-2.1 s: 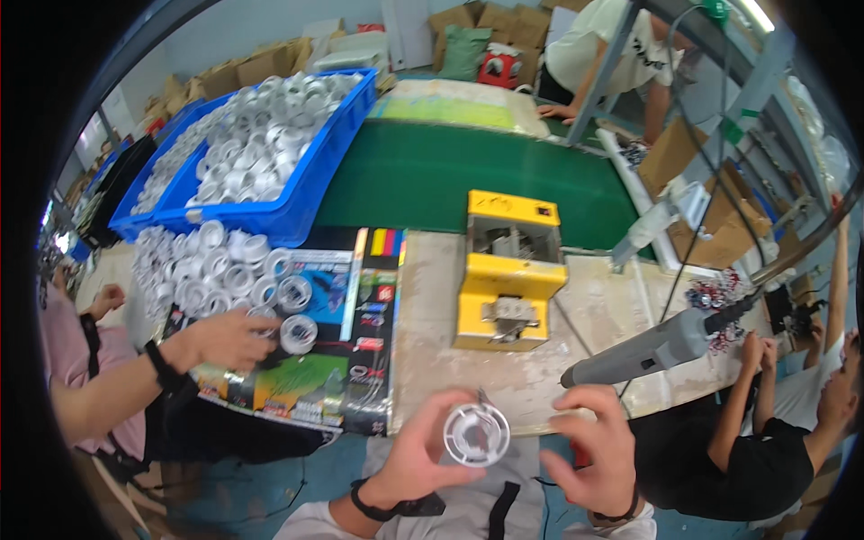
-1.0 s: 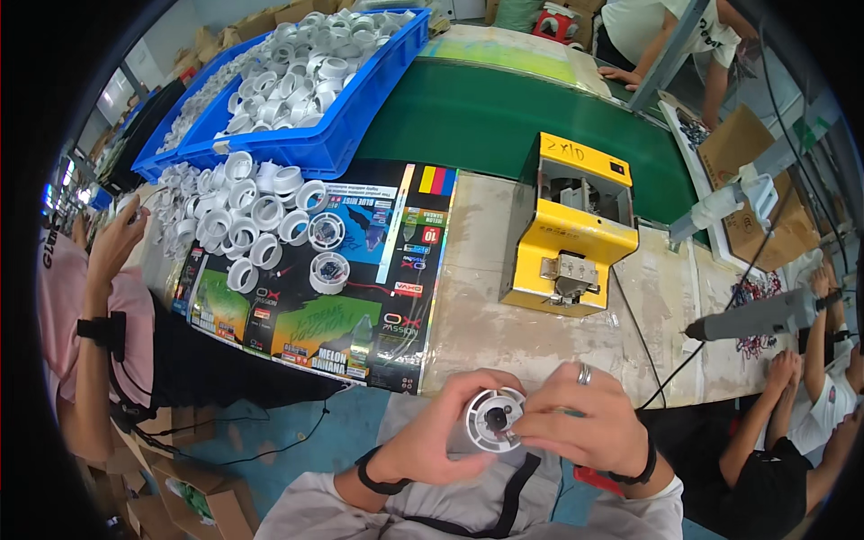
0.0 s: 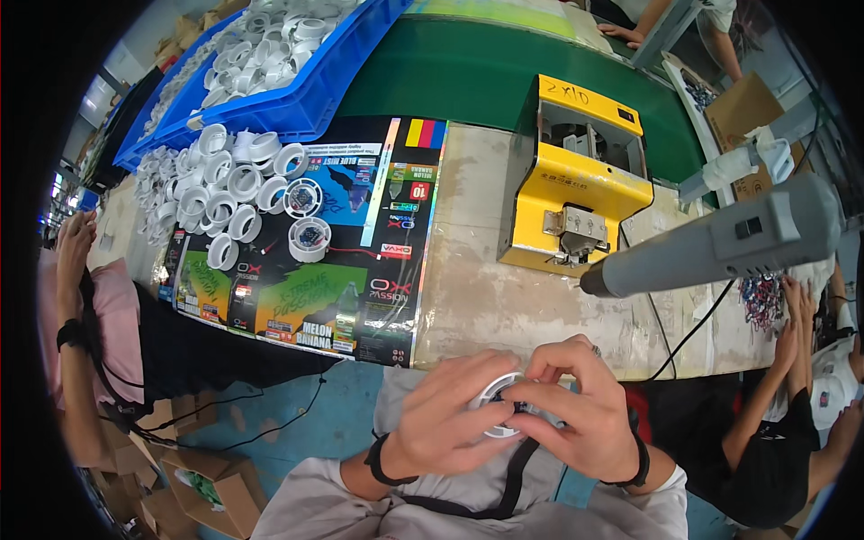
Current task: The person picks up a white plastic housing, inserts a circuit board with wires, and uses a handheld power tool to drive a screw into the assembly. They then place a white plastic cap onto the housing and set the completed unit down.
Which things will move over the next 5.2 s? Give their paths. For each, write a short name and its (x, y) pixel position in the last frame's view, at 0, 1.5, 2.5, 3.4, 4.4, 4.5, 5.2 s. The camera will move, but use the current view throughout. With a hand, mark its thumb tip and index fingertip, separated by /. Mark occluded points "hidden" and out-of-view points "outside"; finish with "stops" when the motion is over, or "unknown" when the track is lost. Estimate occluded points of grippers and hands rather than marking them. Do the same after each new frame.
white round housing with circuit board: (502, 405) (471, 369) (471, 360) (500, 359) (503, 360) (503, 360) (449, 319)
gray electric screwdriver: (722, 246) (725, 223) (694, 193) (732, 261) (681, 319) (678, 311) (742, 343)
left hand: (519, 430)/(507, 400) (484, 406)/(470, 377) (480, 397)/(466, 368) (512, 398)/(500, 365) (516, 402)/(508, 369) (516, 402)/(508, 369) (463, 349)/(458, 324)
right hand: (513, 427)/(513, 393) (713, 268)/(672, 175) (681, 254)/(637, 169) (734, 319)/(685, 186) (722, 446)/(673, 300) (718, 444)/(666, 300) (732, 416)/(695, 289)

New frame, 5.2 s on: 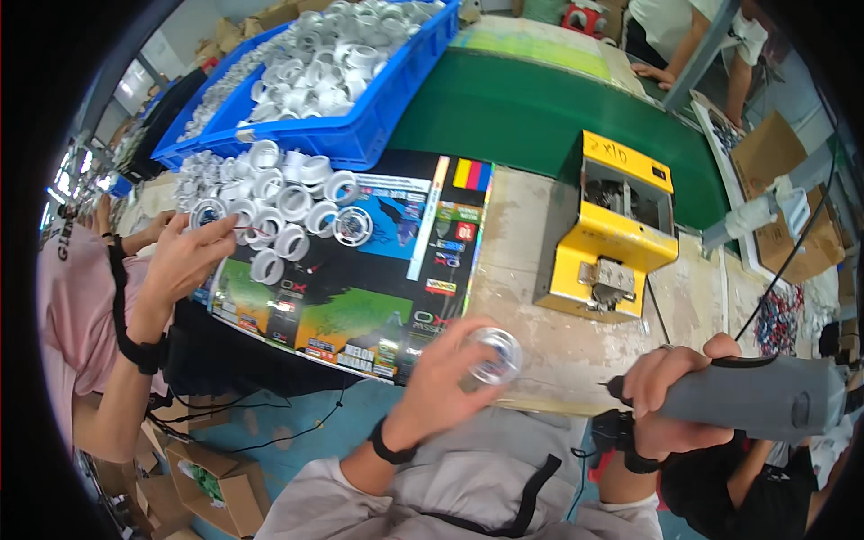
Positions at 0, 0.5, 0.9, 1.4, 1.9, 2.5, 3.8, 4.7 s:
white round housing with circuit board: (491, 356) (311, 249) stops
gray electric screwdriver: (736, 394) (740, 379) (756, 365) (699, 358) (709, 336) (761, 340) stops
left hand: (496, 381)/(493, 359) (423, 339)/(418, 313) (489, 347)/(496, 344) (480, 357)/(488, 354) (472, 343)/(478, 341) (464, 340)/(462, 346) (470, 345)/(473, 349) (569, 492)/(602, 402)
right hand: (732, 452)/(709, 340) (698, 399)/(688, 304) (647, 380)/(654, 353) (623, 368)/(613, 362) (633, 352)/(632, 342) (790, 346)/(796, 343) (776, 294)/(790, 274) (596, 484)/(611, 441)

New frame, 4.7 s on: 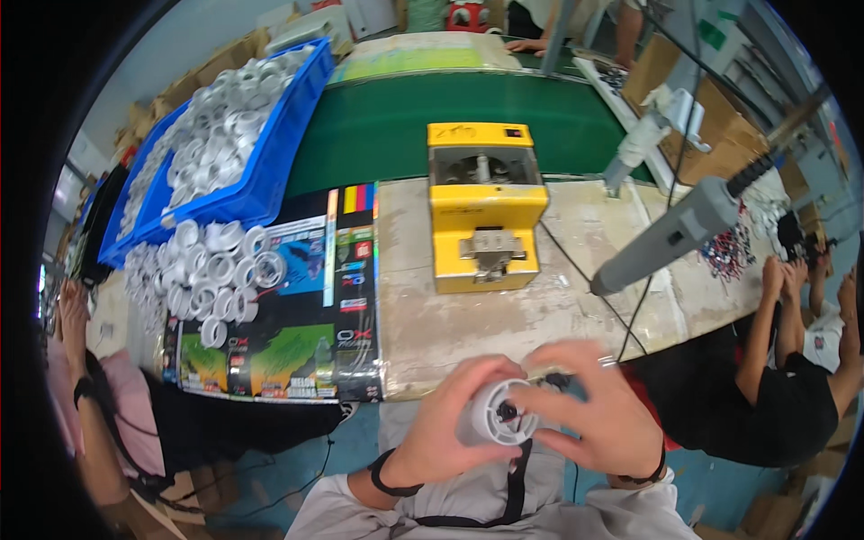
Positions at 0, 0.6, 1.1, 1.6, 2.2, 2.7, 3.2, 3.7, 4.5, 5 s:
white round housing with circuit board: (502, 412) (442, 381) (470, 410) (472, 418) (473, 407) (478, 399) (472, 394) (463, 378) (431, 353) (434, 355)
gray electric screwdriver: (668, 238) (668, 238) (668, 238) (668, 238) (668, 238) (668, 238) (668, 238) (668, 238) (677, 211) (622, 223)
left hand: (519, 459)/(512, 363) (477, 417)/(436, 342) (493, 438)/(471, 370) (498, 446)/(480, 374) (499, 432)/(477, 373) (490, 420)/(478, 397) (487, 416)/(471, 389) (478, 403)/(465, 375) (445, 376)/(428, 351) (450, 377)/(428, 353)
right hand: (540, 443)/(526, 396) (469, 447)/(467, 434) (503, 429)/(478, 408) (490, 424)/(470, 402) (488, 424)/(475, 393) (490, 414)/(479, 383) (486, 408)/(474, 378) (635, 249)/(714, 237) (607, 219)/(664, 177) (633, 264)/(580, 173)

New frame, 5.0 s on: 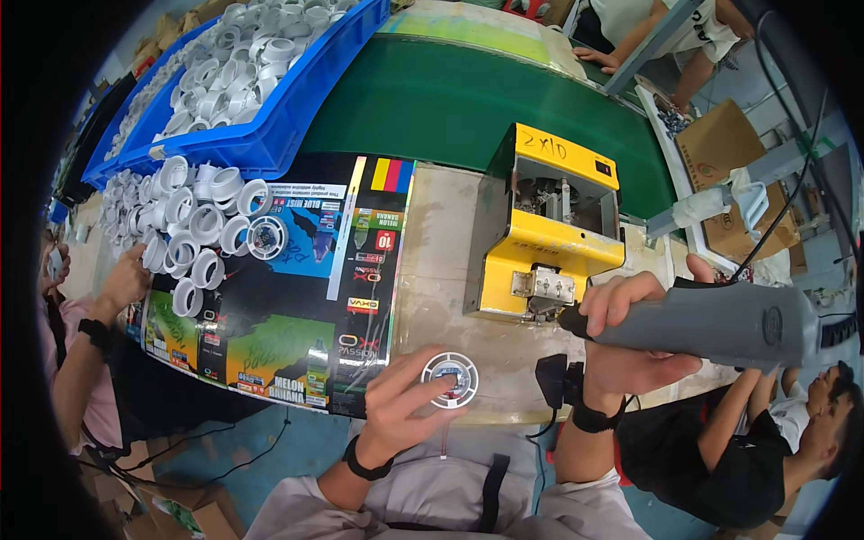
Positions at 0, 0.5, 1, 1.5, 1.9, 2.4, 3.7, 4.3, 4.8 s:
white round housing with circuit board: (450, 381) (469, 397) (454, 384) (460, 391) (464, 396) (470, 403) (467, 410) (467, 411) (473, 425)
gray electric screwdriver: (702, 324) (713, 405) (689, 312) (678, 301) (676, 309) (693, 417) (664, 438) stops
left hand: (460, 406)/(446, 380) (483, 423)/(467, 395) (471, 409)/(455, 383) unknown
right hand: (709, 379)/(678, 253) (721, 480)/(728, 307) (700, 368)/(662, 244) (692, 364)/(645, 237) (686, 369)/(639, 250) (717, 485)/(729, 342) (648, 496)/(681, 391) (618, 495)/(656, 388) (635, 504)/(623, 422)

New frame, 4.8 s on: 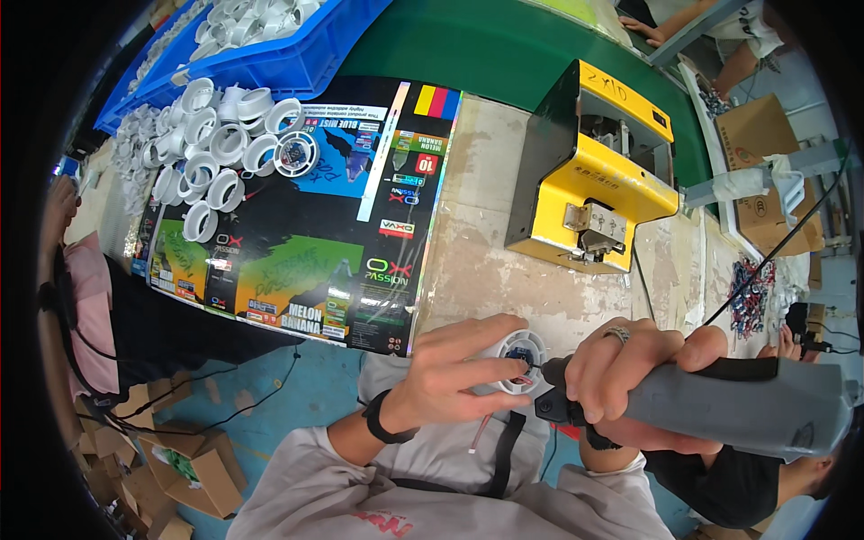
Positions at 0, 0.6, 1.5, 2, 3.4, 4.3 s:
white round housing with circuit board: (520, 363) (513, 361) (231, 206) stops
gray electric screwdriver: (709, 398) (728, 415) (714, 346) (700, 340) (753, 324) (753, 324)
left hand: (523, 398)/(518, 363) (521, 404)/(523, 365) (399, 288)/(395, 266) (433, 296)/(431, 282) (424, 298)/(424, 284) (423, 289)/(425, 282)
right hand: (697, 458)/(704, 355) (720, 470)/(724, 355) (684, 381)/(688, 288) (635, 343)/(639, 303) (593, 332)/(648, 290) (559, 319)/(560, 310)

